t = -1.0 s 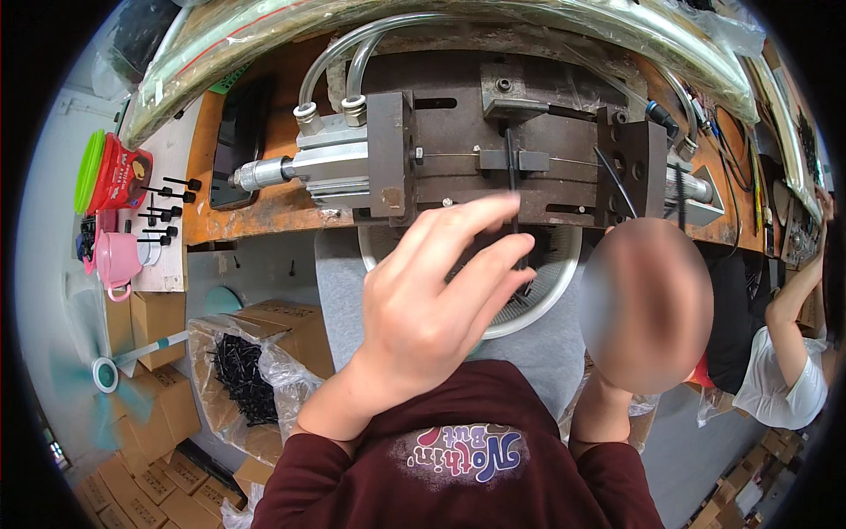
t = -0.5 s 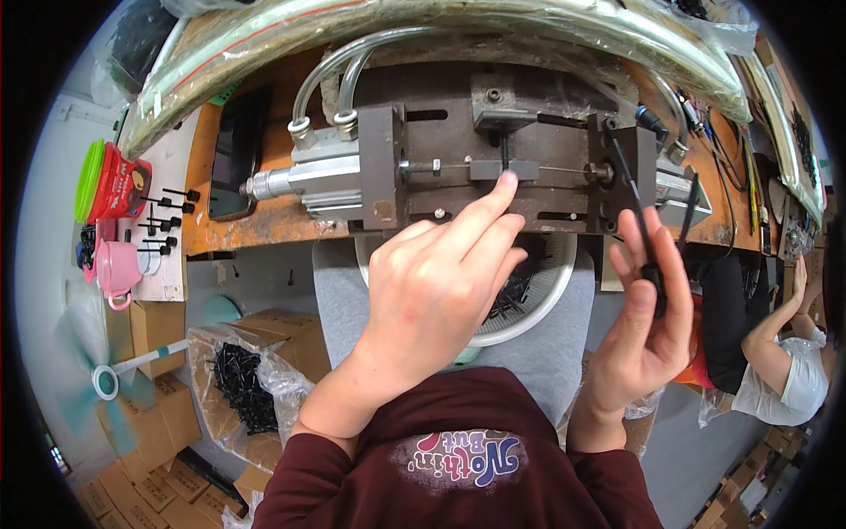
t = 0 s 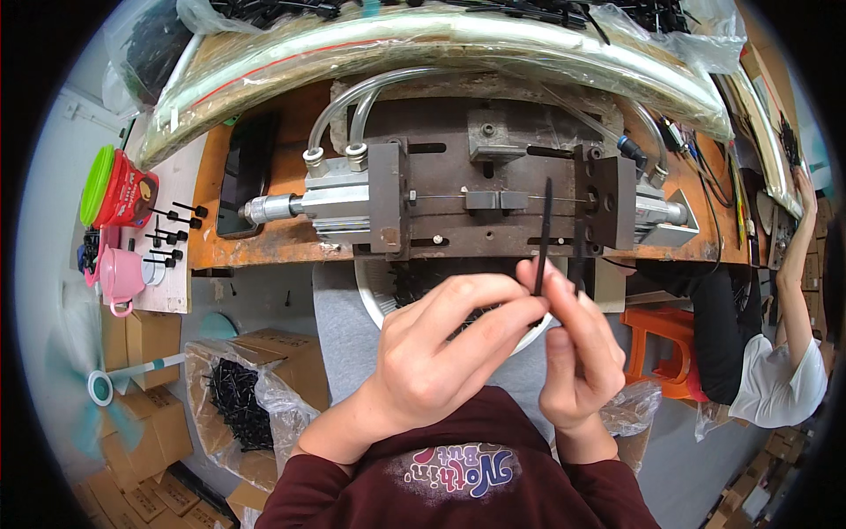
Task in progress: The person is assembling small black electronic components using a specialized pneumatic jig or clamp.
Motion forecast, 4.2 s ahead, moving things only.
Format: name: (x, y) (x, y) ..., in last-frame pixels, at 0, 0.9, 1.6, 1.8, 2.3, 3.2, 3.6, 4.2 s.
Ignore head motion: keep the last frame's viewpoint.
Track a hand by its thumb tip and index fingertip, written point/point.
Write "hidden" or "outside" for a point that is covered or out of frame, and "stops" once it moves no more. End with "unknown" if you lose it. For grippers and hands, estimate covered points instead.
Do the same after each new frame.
black plastic applicator wand: (543, 251) (493, 186) hidden hidden hidden hidden hidden hidden
black plastic applicator wand: (578, 262) (616, 291) (496, 189) (498, 185) (487, 182) hidden hidden hidden
left hand: (514, 324)/(529, 295) (485, 278)/(494, 251) (457, 379)/(465, 363) (458, 376)/(467, 361) (450, 359)/(457, 344) (378, 301)/(335, 266) (358, 279)/(321, 248) (362, 281)/(334, 250)
right hand: (552, 319)/(551, 271) (544, 345)/(587, 317) (497, 282)/(500, 258) (498, 277)/(503, 254) (484, 281)/(494, 266) (476, 355)/(476, 336) (503, 368)/(513, 360) (591, 352)/(584, 348)

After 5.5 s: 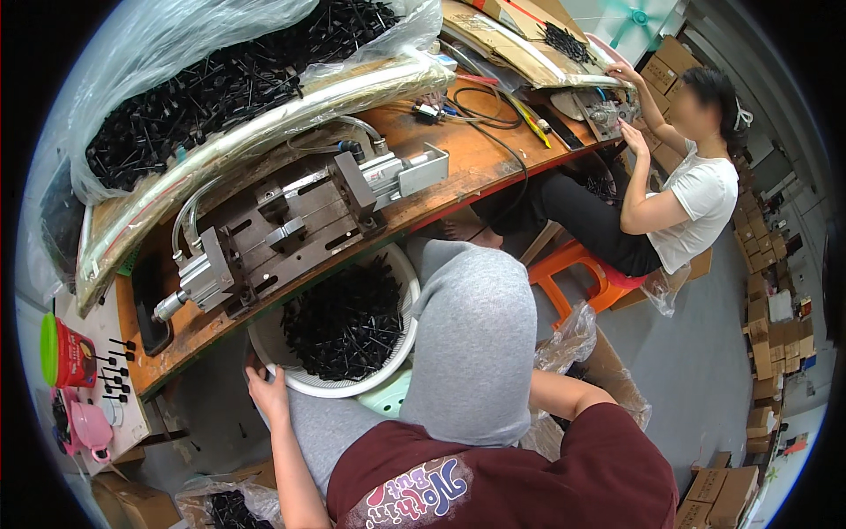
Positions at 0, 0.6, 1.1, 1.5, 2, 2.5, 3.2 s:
left hand: (277, 368)/(253, 363) (274, 369)/(249, 357) (274, 369)/(250, 359) (273, 369)/(249, 358) (273, 369)/(247, 355) (281, 375)/(252, 350) (287, 383)/(254, 369)
right hand: (470, 350)/(462, 352) (472, 348)/(464, 350) (472, 349)/(464, 350) (472, 349)/(463, 351) (476, 352)/(466, 353) (479, 361)/(480, 364) (471, 242)/(478, 223)

